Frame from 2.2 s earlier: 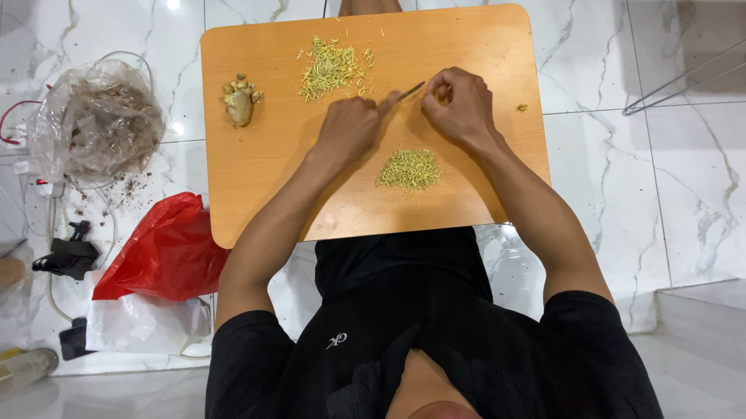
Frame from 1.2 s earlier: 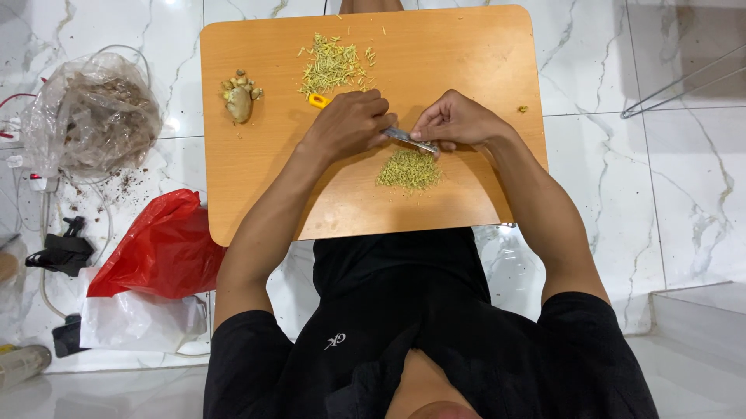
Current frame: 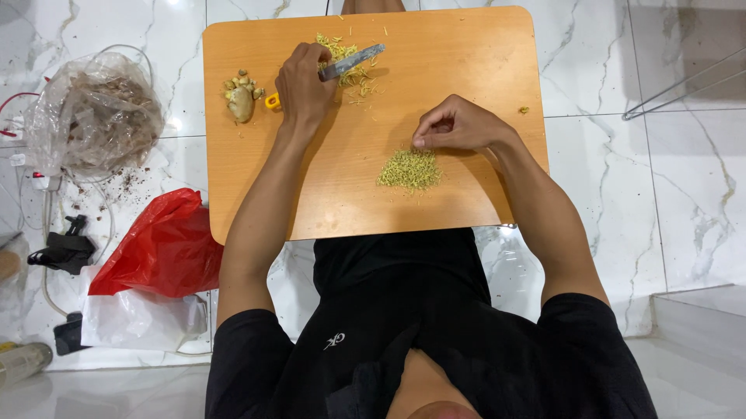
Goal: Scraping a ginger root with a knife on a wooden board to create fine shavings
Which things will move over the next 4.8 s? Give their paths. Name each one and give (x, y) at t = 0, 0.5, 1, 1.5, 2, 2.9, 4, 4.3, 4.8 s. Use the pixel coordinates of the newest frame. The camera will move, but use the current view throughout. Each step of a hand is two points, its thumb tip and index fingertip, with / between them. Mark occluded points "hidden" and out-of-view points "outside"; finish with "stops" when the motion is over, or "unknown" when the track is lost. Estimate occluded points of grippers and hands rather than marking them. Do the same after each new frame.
small knife with yellow handle: (326, 73) (314, 60) (333, 55) (344, 39) (350, 41) (341, 43) (399, 107) stops
left hand: (330, 71)/(327, 62) (322, 57)/(322, 46) (343, 55)/(343, 49) (344, 45)/(340, 43) (345, 46)/(347, 46) (349, 41)/(347, 47) (407, 98)/(419, 96) (401, 97)/(416, 92) (409, 105)/(423, 101)
right hand: (417, 148)/(418, 148) (427, 139)/(420, 141) (411, 137)/(417, 141) (411, 135)/(415, 140) (411, 127)/(414, 134) (418, 107)/(424, 123) (418, 105)/(412, 92) (418, 103)/(417, 93) (414, 103)/(409, 101)

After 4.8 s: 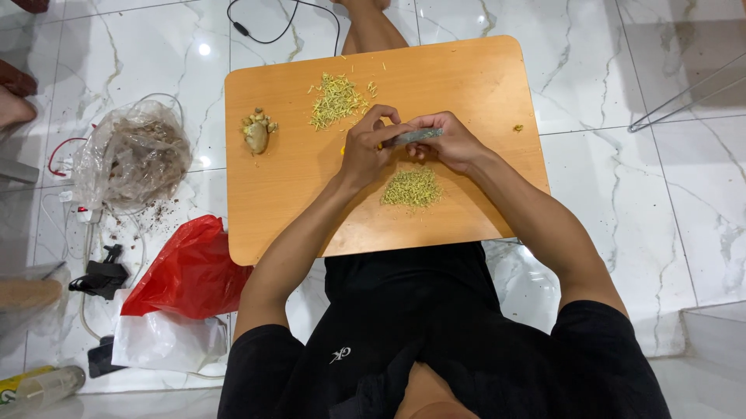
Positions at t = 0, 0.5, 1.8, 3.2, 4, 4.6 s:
small knife with yellow handle: (390, 141) (393, 142) (383, 145) (386, 165) stops
left hand: (402, 136)/(412, 131) (399, 136)/(411, 129) (390, 163)/(397, 122) (389, 169)/(398, 135) stops

